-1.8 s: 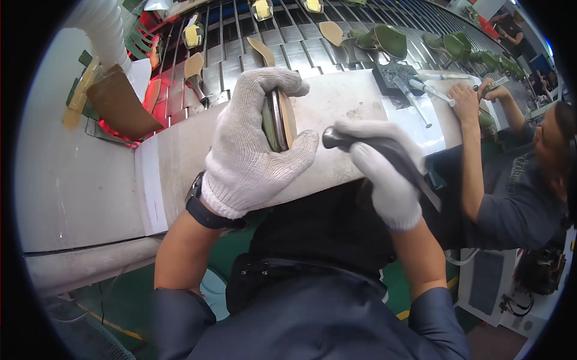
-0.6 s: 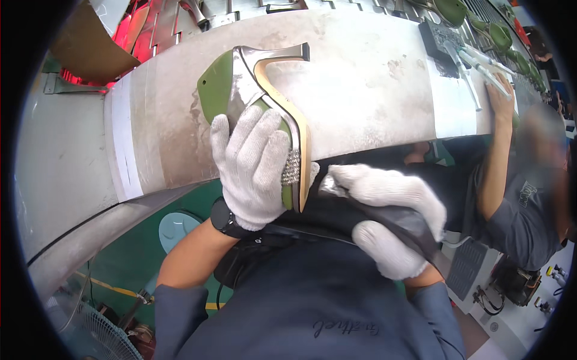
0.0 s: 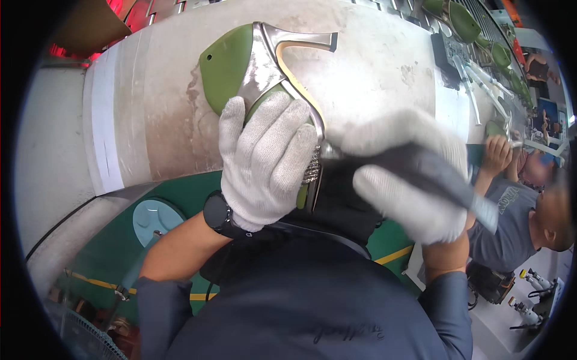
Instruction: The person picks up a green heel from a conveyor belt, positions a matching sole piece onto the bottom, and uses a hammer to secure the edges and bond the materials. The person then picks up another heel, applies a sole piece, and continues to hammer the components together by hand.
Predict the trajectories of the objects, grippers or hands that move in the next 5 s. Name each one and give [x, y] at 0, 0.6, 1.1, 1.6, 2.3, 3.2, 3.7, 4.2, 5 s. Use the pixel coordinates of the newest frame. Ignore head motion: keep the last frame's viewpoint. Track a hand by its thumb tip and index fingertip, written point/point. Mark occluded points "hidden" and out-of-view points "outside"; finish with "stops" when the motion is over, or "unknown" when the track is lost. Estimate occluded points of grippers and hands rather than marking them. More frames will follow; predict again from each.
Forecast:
green and silver high-heel shoe with attached sole: [270, 108] [282, 111] [282, 105] [284, 106] [282, 106] [236, 76] [327, 62] outside outside
dark metal cobbler's hammer: [415, 169] [390, 236] [414, 149] [384, 49] [372, 58] [400, 75] [412, 67] stops
left hand: [299, 147]/[311, 127] [306, 146]/[315, 122] [307, 148]/[315, 136] [326, 157]/[332, 145] [326, 155]/[333, 148] [235, 164]/[193, 100] [220, 45]/[248, 36] [306, 97]/[293, 67] [344, 72]/[349, 39]
right hand: [366, 179]/[351, 143] [350, 243]/[340, 215] [379, 158]/[362, 125] [344, 60]/[326, 52] [378, 44]/[367, 36] [414, 84]/[405, 56] [384, 81]/[348, 53] outside outside

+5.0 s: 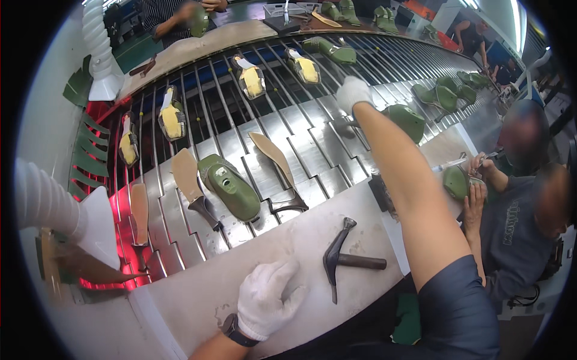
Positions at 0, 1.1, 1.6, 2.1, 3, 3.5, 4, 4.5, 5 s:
silver rhinestone shoe upper on green last: [305, 67] [261, 252] [261, 276] [277, 250] [212, 240] [209, 231] [282, 266] [291, 263] [308, 272]
tan sole piece with silver heel: [347, 115] [297, 307] [298, 282] [282, 250] [268, 274] [336, 313] outside outside outside
left hand: [303, 285]/[295, 264] [283, 307]/[279, 315] [256, 309]/[239, 309] [229, 319]/[208, 291] [206, 348]/[185, 293] [181, 336]/[174, 279] outside/[271, 348] outside/[298, 345] outside
right hand: [343, 88]/[345, 87] [305, 319]/[281, 296] [294, 275]/[282, 272] [274, 249]/[280, 233] [283, 286]/[287, 274] [355, 326]/[341, 314] outside outside outside

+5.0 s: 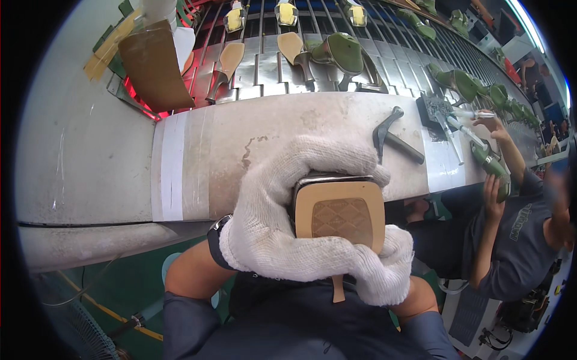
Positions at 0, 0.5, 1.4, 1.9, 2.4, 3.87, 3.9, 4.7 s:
silver rhinestone shoe upper on green last: [329, 183] [337, 186] [297, 178] [332, 171] [305, 153] [249, 179] [249, 179] [332, 187]
tan sole piece with silver heel: [339, 225] [343, 237] [342, 190] [373, 168] [321, 212] [228, 209] [228, 209] [343, 165]
left hand: [354, 271]/[356, 150] [334, 184]/[361, 161] [276, 69]/[348, 93] [336, 82]/[364, 78] [266, 142]/[295, 131] [188, 137]/[190, 132] [188, 136]/[191, 131] [254, 131]/[282, 122]
right hand: [340, 248]/[323, 242] [339, 251]/[323, 250] [358, 189]/[328, 203] [393, 164]/[359, 159] [344, 228]/[325, 234] [253, 226]/[267, 218] [253, 225]/[268, 218] [410, 180]/[393, 162]

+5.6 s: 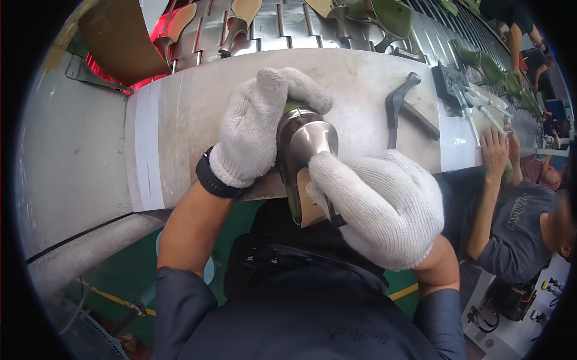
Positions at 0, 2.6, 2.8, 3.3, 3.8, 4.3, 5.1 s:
silver rhinestone shoe upper on green last: [296, 135] [302, 141] [310, 125] [324, 241] [333, 255] [350, 299] [318, 158]
tan sole piece with silver heel: [311, 175] [307, 183] [311, 165] [332, 270] [340, 284] [363, 306] [348, 168]
left hand: [266, 64]/[324, 101] [305, 84]/[327, 116] [308, 67]/[333, 106] [313, 160]/[351, 209] [334, 194]/[360, 222] [407, 246]/[405, 262] [339, 67]/[347, 65]
right hand: [351, 202]/[321, 160] [305, 200]/[322, 177] [306, 173]/[331, 166] [334, 283]/[350, 254] [375, 336]/[368, 296] outside/[368, 357] [398, 146]/[363, 104]

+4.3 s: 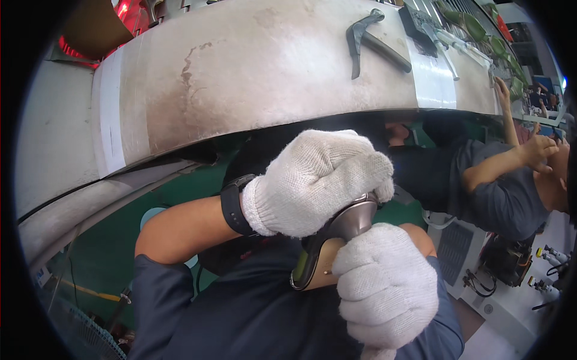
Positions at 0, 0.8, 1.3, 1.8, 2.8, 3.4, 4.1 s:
silver rhinestone shoe upper on green last: [317, 238] [266, 77] [273, 86] [280, 89] [249, 59] [252, 67] [263, 57]
tan sole piece with silver heel: [335, 247] [293, 70] [295, 77] [300, 79] [272, 75] [263, 90] [270, 87]
left hand: [381, 158]/[384, 191] outside outside/[290, 4] outside/[294, 2] [230, 59]/[220, 24] [249, 97]/[235, 63] [249, 91]/[234, 72]
right hand: [362, 348]/[354, 322] [326, 8]/outside [286, 47]/[299, 34] [285, 62]/[273, 29] [263, 78]/[256, 30] [291, 85]/[284, 62] [282, 87]/[282, 62]

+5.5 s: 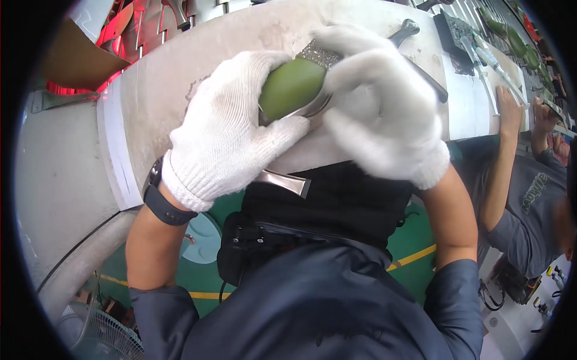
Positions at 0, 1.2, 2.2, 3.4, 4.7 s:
dark metal cobbler's hammer: [410, 49] [385, 59] [391, 153] [407, 41] [306, 219]
silver rhinestone shoe upper on green last: [288, 90] [294, 87] [298, 102] [293, 101] [272, 106]
tan sole piece with silver heel: [307, 117] [321, 96] [316, 109] [311, 102] [287, 127]
left hand: [294, 117]/[286, 57] [328, 93]/[295, 46] [307, 119]/[302, 33] [291, 131]/[292, 33] [278, 87]/[282, 45]
right hand: [350, 97]/[341, 67] [400, 72]/[400, 44] [340, 131]/[352, 84] [356, 16]/[341, 12] [254, 192]/[237, 169]

